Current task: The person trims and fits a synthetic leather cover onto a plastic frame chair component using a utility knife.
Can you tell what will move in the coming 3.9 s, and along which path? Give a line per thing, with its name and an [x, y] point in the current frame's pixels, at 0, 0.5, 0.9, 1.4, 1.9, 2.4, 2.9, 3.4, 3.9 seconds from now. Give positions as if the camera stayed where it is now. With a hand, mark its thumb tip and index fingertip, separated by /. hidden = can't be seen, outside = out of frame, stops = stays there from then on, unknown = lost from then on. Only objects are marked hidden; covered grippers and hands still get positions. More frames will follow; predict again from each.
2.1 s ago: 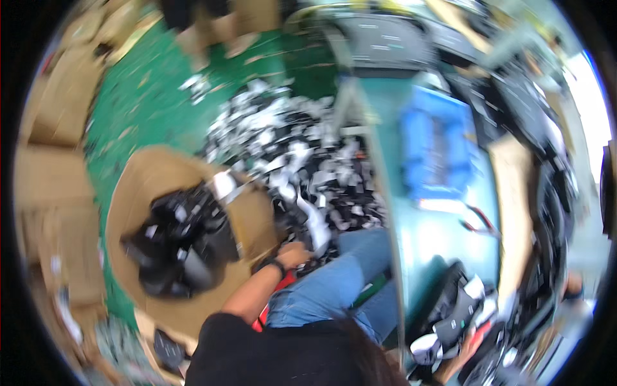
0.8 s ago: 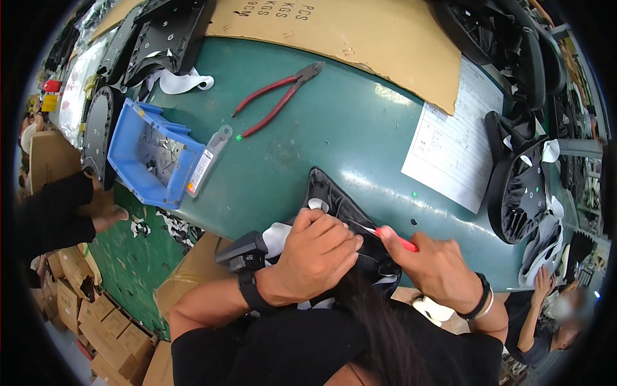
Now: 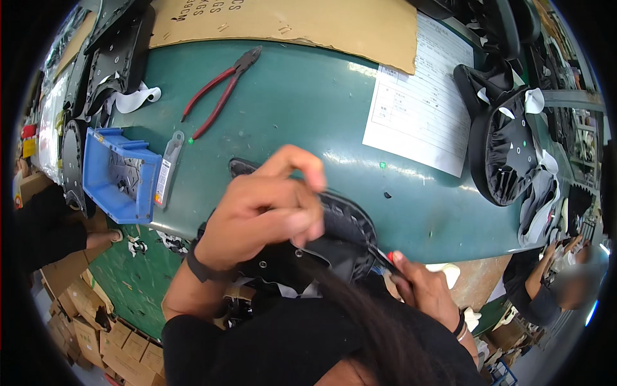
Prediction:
red utility knife: [389, 263] [388, 253] [387, 239] [374, 187] [375, 216] [376, 224] [388, 250] [378, 242] [375, 208]
black leather-covered chair pad: [304, 232] [301, 247] [295, 232] [282, 241] [285, 221] [281, 226] [276, 231] [273, 221] [272, 217]
left hand: [301, 221]/[285, 229] [307, 186]/[296, 194] [352, 207]/[331, 209] [296, 185]/[276, 181] [326, 225]/[304, 212] [340, 203]/[320, 203] [342, 232]/[312, 239] [342, 211]/[312, 228] [339, 207]/[313, 205]
right hand: [393, 284]/[398, 250] [389, 267]/[395, 236] [384, 258]/[391, 224] [384, 207]/[369, 172] [379, 235]/[375, 195] [388, 245]/[378, 210] [392, 264]/[394, 236] [377, 264]/[383, 231] [379, 229]/[379, 196]

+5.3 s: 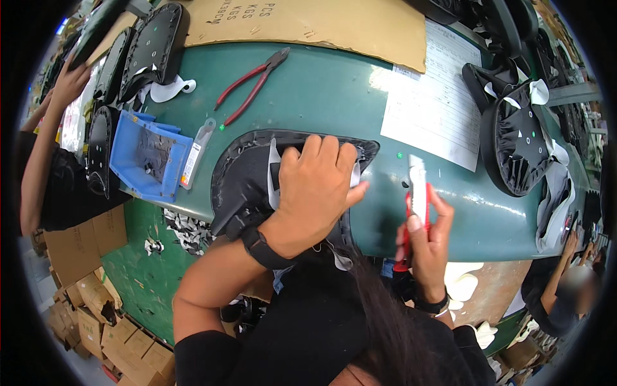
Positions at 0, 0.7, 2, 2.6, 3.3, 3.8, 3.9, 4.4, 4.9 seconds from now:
red utility knife: [417, 207] [367, 227] [392, 182] [361, 190] [385, 173] [366, 201] [374, 215] [372, 186] [517, 198]
black leather-covered chair pad: [287, 193] [288, 191] [289, 201] [299, 208] [300, 210] [289, 203] [291, 204] [295, 208] [268, 54]
left hand: [358, 183]/[343, 162] [334, 144]/[330, 149] [308, 204]/[283, 198] [203, 65]/[219, 92] [332, 153]/[316, 159] [322, 179]/[299, 189] [303, 193]/[283, 196] [260, 249]/[258, 244] [214, 69]/[225, 60]
right hand: [410, 220]/[423, 188] [368, 237]/[363, 204] [401, 198]/[389, 164] [361, 217]/[367, 172] [383, 193]/[391, 155] [371, 224]/[368, 182] [376, 231]/[374, 193] [368, 199]/[373, 184] [506, 188]/[513, 182]

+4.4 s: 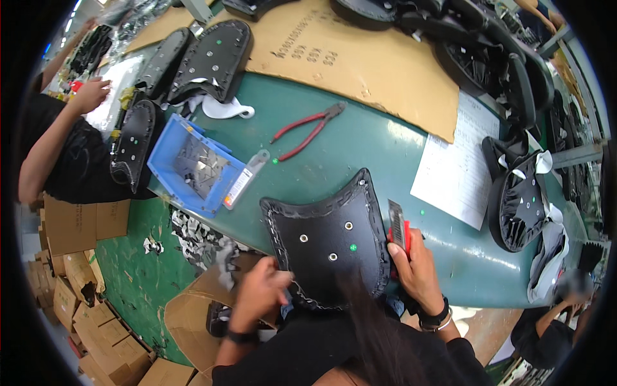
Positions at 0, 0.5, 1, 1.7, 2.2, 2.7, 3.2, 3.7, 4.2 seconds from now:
red utility knife: [398, 234] [513, 255] [524, 242] [428, 250] [430, 292] [425, 280] [421, 300] [421, 282] [410, 285]
black leather-covered chair pad: [328, 243] [320, 97] [207, 37] stops
black leather-covered chair pad: [517, 200] [517, 200] [485, 209] [366, 260] [373, 259] [369, 258] [392, 237] [367, 248] [359, 246]
left hand: [288, 274]/[284, 269] [292, 109]/[296, 100] [342, 153]/[341, 136] [371, 264]/[382, 250] [367, 259]/[382, 243] [395, 274]/[384, 271] [382, 228]/[366, 245] [406, 223]/[384, 222] [377, 180]/[364, 198]
right hand: [394, 245]/[399, 233] [504, 246]/[510, 241] [504, 240]/[512, 222] [430, 266]/[433, 238] [437, 310]/[434, 283] [428, 297]/[430, 269] [419, 317]/[427, 288] [423, 296]/[431, 267] [409, 295]/[420, 268]

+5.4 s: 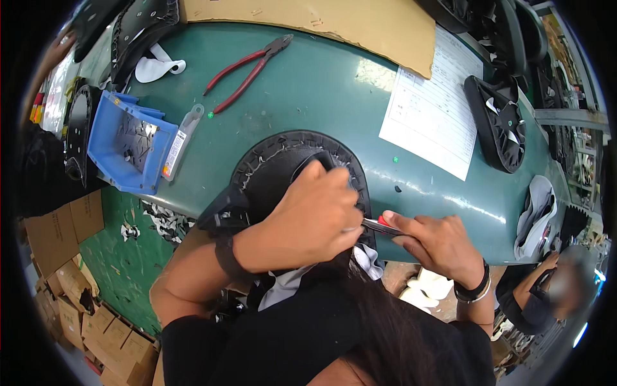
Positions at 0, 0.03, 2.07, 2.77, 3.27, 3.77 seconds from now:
red utility knife: [386, 227] [386, 230] [383, 179] [368, 248] [374, 202] [374, 220]
black leather-covered chair pad: [301, 207] [299, 206] [271, 182] [287, 185] [279, 235] [282, 234]
left hand: [348, 240]/[330, 231] [355, 232]/[335, 225] [347, 161]/[333, 143] [239, 37]/[241, 68] [308, 230]/[302, 207] [172, 159]/[179, 176]
right hand: [399, 246]/[386, 215] [397, 247]/[386, 216] [385, 198]/[391, 163] [370, 262]/[356, 234] [398, 214]/[379, 190] [402, 238]/[374, 214]

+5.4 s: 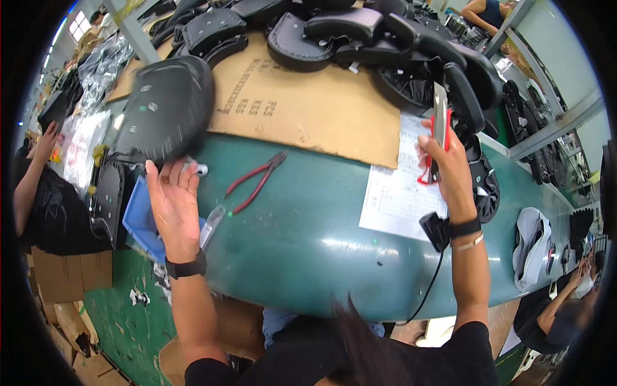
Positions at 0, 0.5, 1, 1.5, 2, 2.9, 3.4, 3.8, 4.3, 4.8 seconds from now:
red utility knife: [439, 133] [377, 56] [367, 57] [461, 167] [426, 242] [389, 285] [396, 303] [396, 303] [394, 299] [384, 296]
black leather-covered chair pad: [164, 109] [170, 125] stops
black leather-covered chair pad: [374, 52] [372, 50] [374, 52] [386, 116] [328, 293] [320, 284] [331, 287] [331, 287] [332, 287] [327, 282]
left hand: [154, 165]/[172, 152] [269, 172]/[274, 178] [317, 201]/[314, 207] [324, 194]/[272, 150] [283, 256]/[273, 256] [332, 294]/[336, 285] [334, 282]/[333, 274] [341, 276]/[340, 268] [351, 290]/[358, 283] [365, 300]/[344, 299]
right hand: [420, 139]/[422, 123] [366, 50]/[370, 47] [355, 50]/[360, 44] [461, 150]/[445, 134] [411, 244]/[418, 222] [399, 298]/[372, 276] [408, 318]/[400, 294] [407, 315]/[399, 294] [406, 313]/[397, 289] [403, 314]/[386, 287]

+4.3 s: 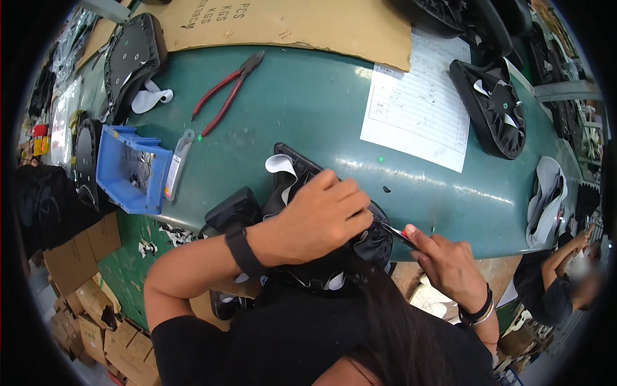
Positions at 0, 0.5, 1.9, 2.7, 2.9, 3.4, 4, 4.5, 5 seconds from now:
red utility knife: [403, 236] [391, 232] [355, 182] [387, 255] [382, 222] [380, 221] [382, 209] [361, 190] [346, 206]
black leather-covered chair pad: [323, 224] [315, 219] [288, 235] [265, 251] [275, 218] [271, 214] [258, 210] stops
left hand: [350, 224]/[358, 215] [367, 237]/[340, 237] [320, 187]/[300, 195] [278, 191]/[278, 205] [344, 231]/[331, 217] [348, 234]/[321, 232] [356, 198]/[331, 195] [336, 173]/[308, 156] [307, 156]/[296, 158]
right hand: [416, 255]/[407, 224] [412, 256]/[393, 221] [381, 205]/[356, 172] [392, 266]/[386, 233] [394, 241]/[378, 208] [391, 244]/[376, 209] [385, 224]/[381, 186] [358, 204]/[361, 167] [344, 210]/[340, 183]

